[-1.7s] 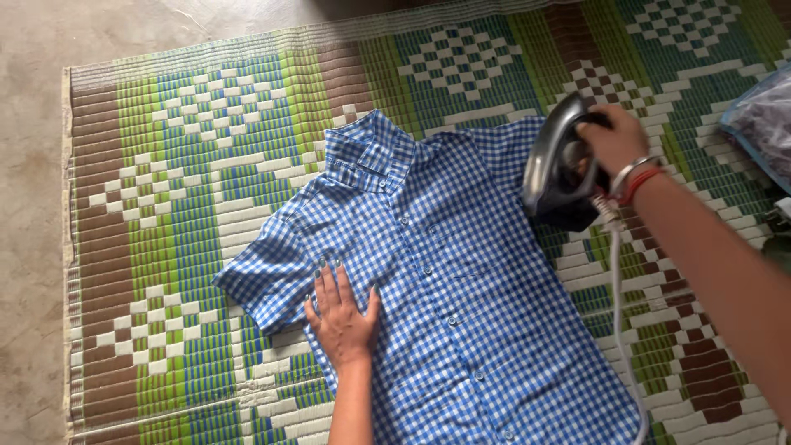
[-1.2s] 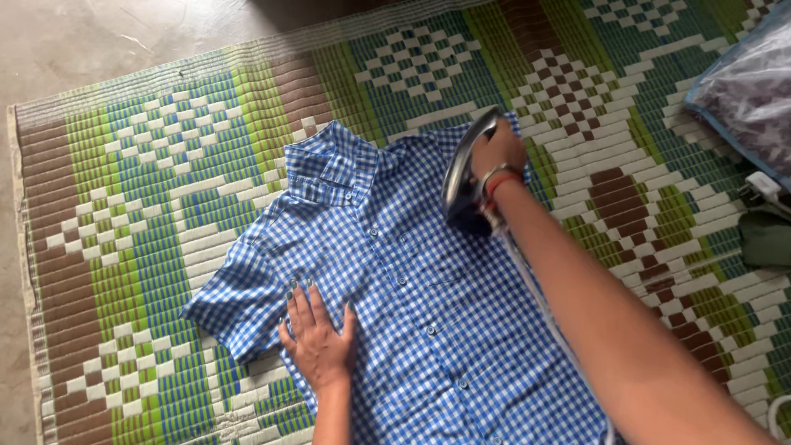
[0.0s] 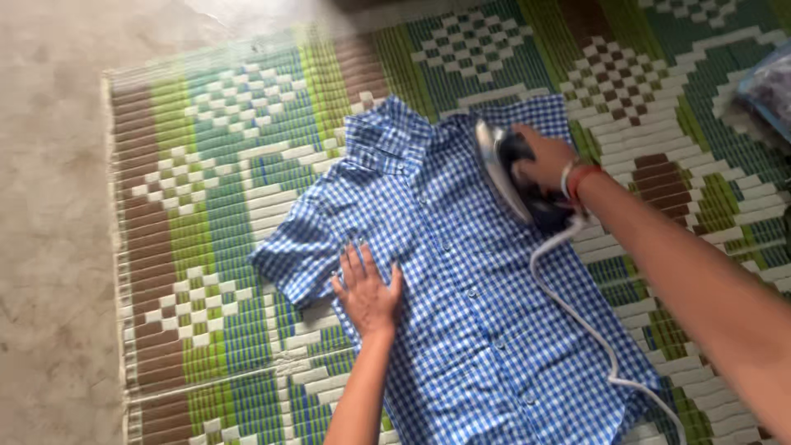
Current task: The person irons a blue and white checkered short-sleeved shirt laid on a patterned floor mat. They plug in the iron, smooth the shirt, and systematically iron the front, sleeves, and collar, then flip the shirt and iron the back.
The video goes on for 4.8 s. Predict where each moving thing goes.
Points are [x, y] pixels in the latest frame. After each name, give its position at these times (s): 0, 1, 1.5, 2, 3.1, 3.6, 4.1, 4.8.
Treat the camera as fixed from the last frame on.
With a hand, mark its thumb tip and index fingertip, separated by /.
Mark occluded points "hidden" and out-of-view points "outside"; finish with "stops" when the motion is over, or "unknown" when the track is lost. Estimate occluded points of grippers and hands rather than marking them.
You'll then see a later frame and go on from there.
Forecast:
black and silver corded iron: [519, 176] [559, 374] [542, 397] outside outside outside outside [418, 391]
left hand: [395, 268]/[359, 248] outside/[412, 429] outside/[400, 441] outside outside outside outside outside/[346, 418]
right hand: [514, 174]/[519, 129] [566, 371]/[582, 360] [561, 415]/[572, 393] outside outside outside outside [418, 386]/[420, 347]

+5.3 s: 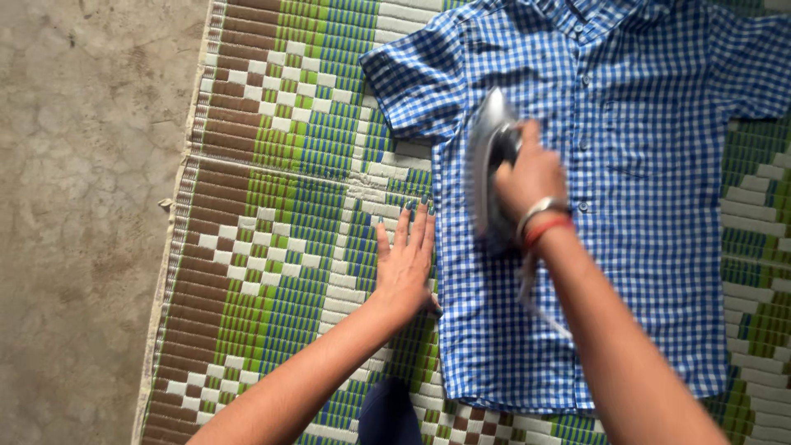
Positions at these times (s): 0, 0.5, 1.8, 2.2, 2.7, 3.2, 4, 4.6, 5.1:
black and silver corded iron: [497, 167] [485, 159] [450, 76] [451, 63] [520, 79] [484, 130] [606, 143] outside outside
blue and white checkered shirt: [587, 185] [587, 185] [587, 185] [587, 185] [587, 185] [587, 185] [587, 185] [622, 206] [598, 237]
left hand: [433, 311]/[426, 216] [412, 132]/[385, 109] [386, 128]/[347, 94] [404, 135]/[384, 90] [396, 136]/[389, 101] [386, 136]/[377, 101] [389, 121]/[374, 88] [505, 259]/[482, 232] [445, 305]/[436, 293]
right hand: [506, 168]/[515, 132] [498, 160]/[508, 116] [447, 77]/[476, 59] [441, 52]/[470, 35] [519, 68]/[514, 29] [494, 122]/[477, 93] [614, 140]/[638, 97] outside outside

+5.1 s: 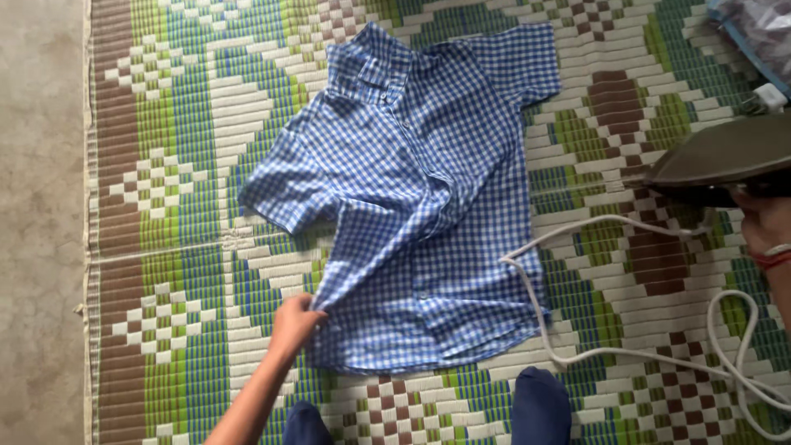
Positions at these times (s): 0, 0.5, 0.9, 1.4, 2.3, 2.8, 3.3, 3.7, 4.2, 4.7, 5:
black and silver corded iron: [729, 163] [672, 205] stops
blue and white checkered shirt: [426, 210] [370, 251] [358, 256] [346, 245] [359, 254] [366, 268] [363, 283] [377, 269] [361, 255] [376, 245] [389, 239]
left hand: [324, 314]/[316, 308] [220, 317]/[194, 312] [235, 342]/[197, 359] [175, 304]/[162, 306] [229, 392]/[217, 382] [252, 427]/[244, 413] outside [309, 377]/[311, 360] [486, 353]/[485, 362] [284, 270]/[253, 257] [273, 267]/[231, 251]
right hand: [732, 178]/[738, 164] [731, 258]/[741, 259] [515, 170]/[526, 145] [524, 202]/[535, 198] [612, 298]/[630, 294] [517, 307]/[534, 296] [545, 336]/[539, 358] [550, 350]/[564, 349] [555, 338]/[556, 328] [492, 150]/[494, 128] [511, 138]/[512, 130]

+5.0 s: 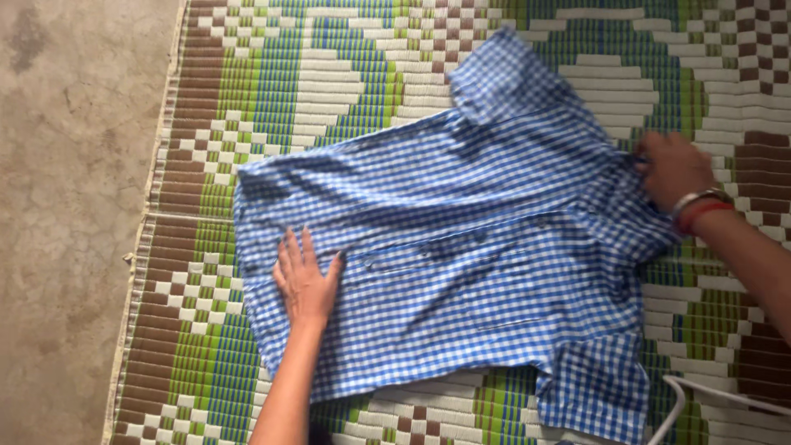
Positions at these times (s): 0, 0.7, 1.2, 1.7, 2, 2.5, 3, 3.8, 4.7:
blue and white checkered shirt: [457, 241] [477, 256] stops
left hand: [343, 255]/[304, 228] [297, 165]/[290, 154] [359, 257]/[331, 224] [504, 375]/[503, 333] outside outside [680, 401]/[701, 367] [574, 379]/[545, 325] [568, 372]/[538, 319]
right hand: [642, 164]/[646, 155] [572, 81]/[589, 71] [598, 236]/[626, 194] outside outside outside outside outside outside

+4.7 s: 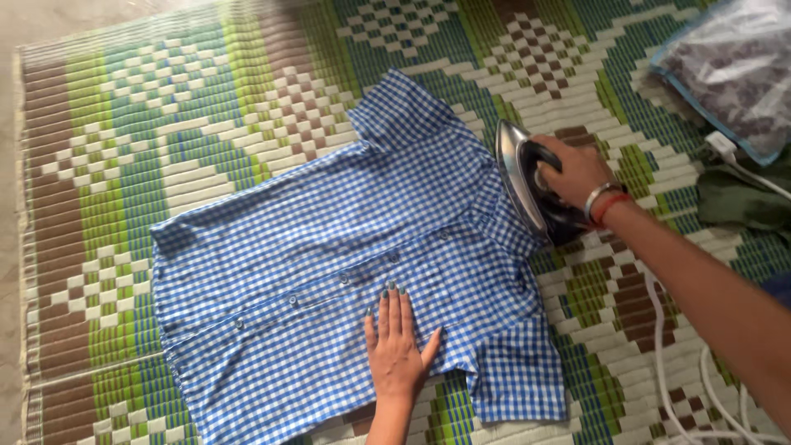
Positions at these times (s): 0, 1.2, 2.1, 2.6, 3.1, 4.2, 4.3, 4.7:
black and silver corded iron: [535, 183] [388, 126] [388, 87] [426, 81] [475, 205] [576, 188] [585, 195] [629, 239]
left hand: [439, 329]/[399, 294] [317, 291]/[276, 271] [315, 294]/[273, 273] [312, 295]/[270, 276] [305, 295]/[267, 275] [563, 298]/[531, 253] [622, 325]/[604, 284] [592, 337]/[577, 288]
right hand: [542, 166]/[536, 140] [413, 130]/[433, 114] [417, 88]/[441, 78] [457, 79]/[491, 83] [507, 199]/[523, 175] [594, 183]/[614, 179] [600, 193]/[622, 187] [617, 234]/[638, 219]

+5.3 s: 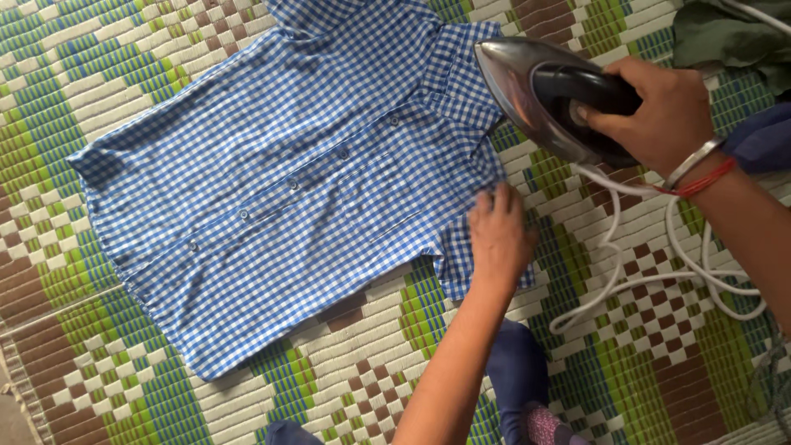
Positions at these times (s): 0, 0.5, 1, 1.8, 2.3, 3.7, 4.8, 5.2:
black and silver corded iron: [556, 99] [461, 160] [467, 187] [458, 289] [481, 309] [476, 166] [410, 249] [419, 243]
left hand: [533, 228]/[519, 192] [475, 271]/[459, 233] [463, 291]/[437, 255] [319, 319]/[286, 299] [317, 318]/[283, 301] [556, 300]/[538, 247] [235, 393]/[224, 359] [286, 356]/[259, 312]
right hand: [582, 111]/[605, 84] [486, 164]/[496, 139] [491, 202]/[502, 175] [483, 291]/[483, 272] [504, 313]/[497, 303] [473, 162]/[487, 149] [426, 246]/[429, 223] [442, 244]/[439, 226]

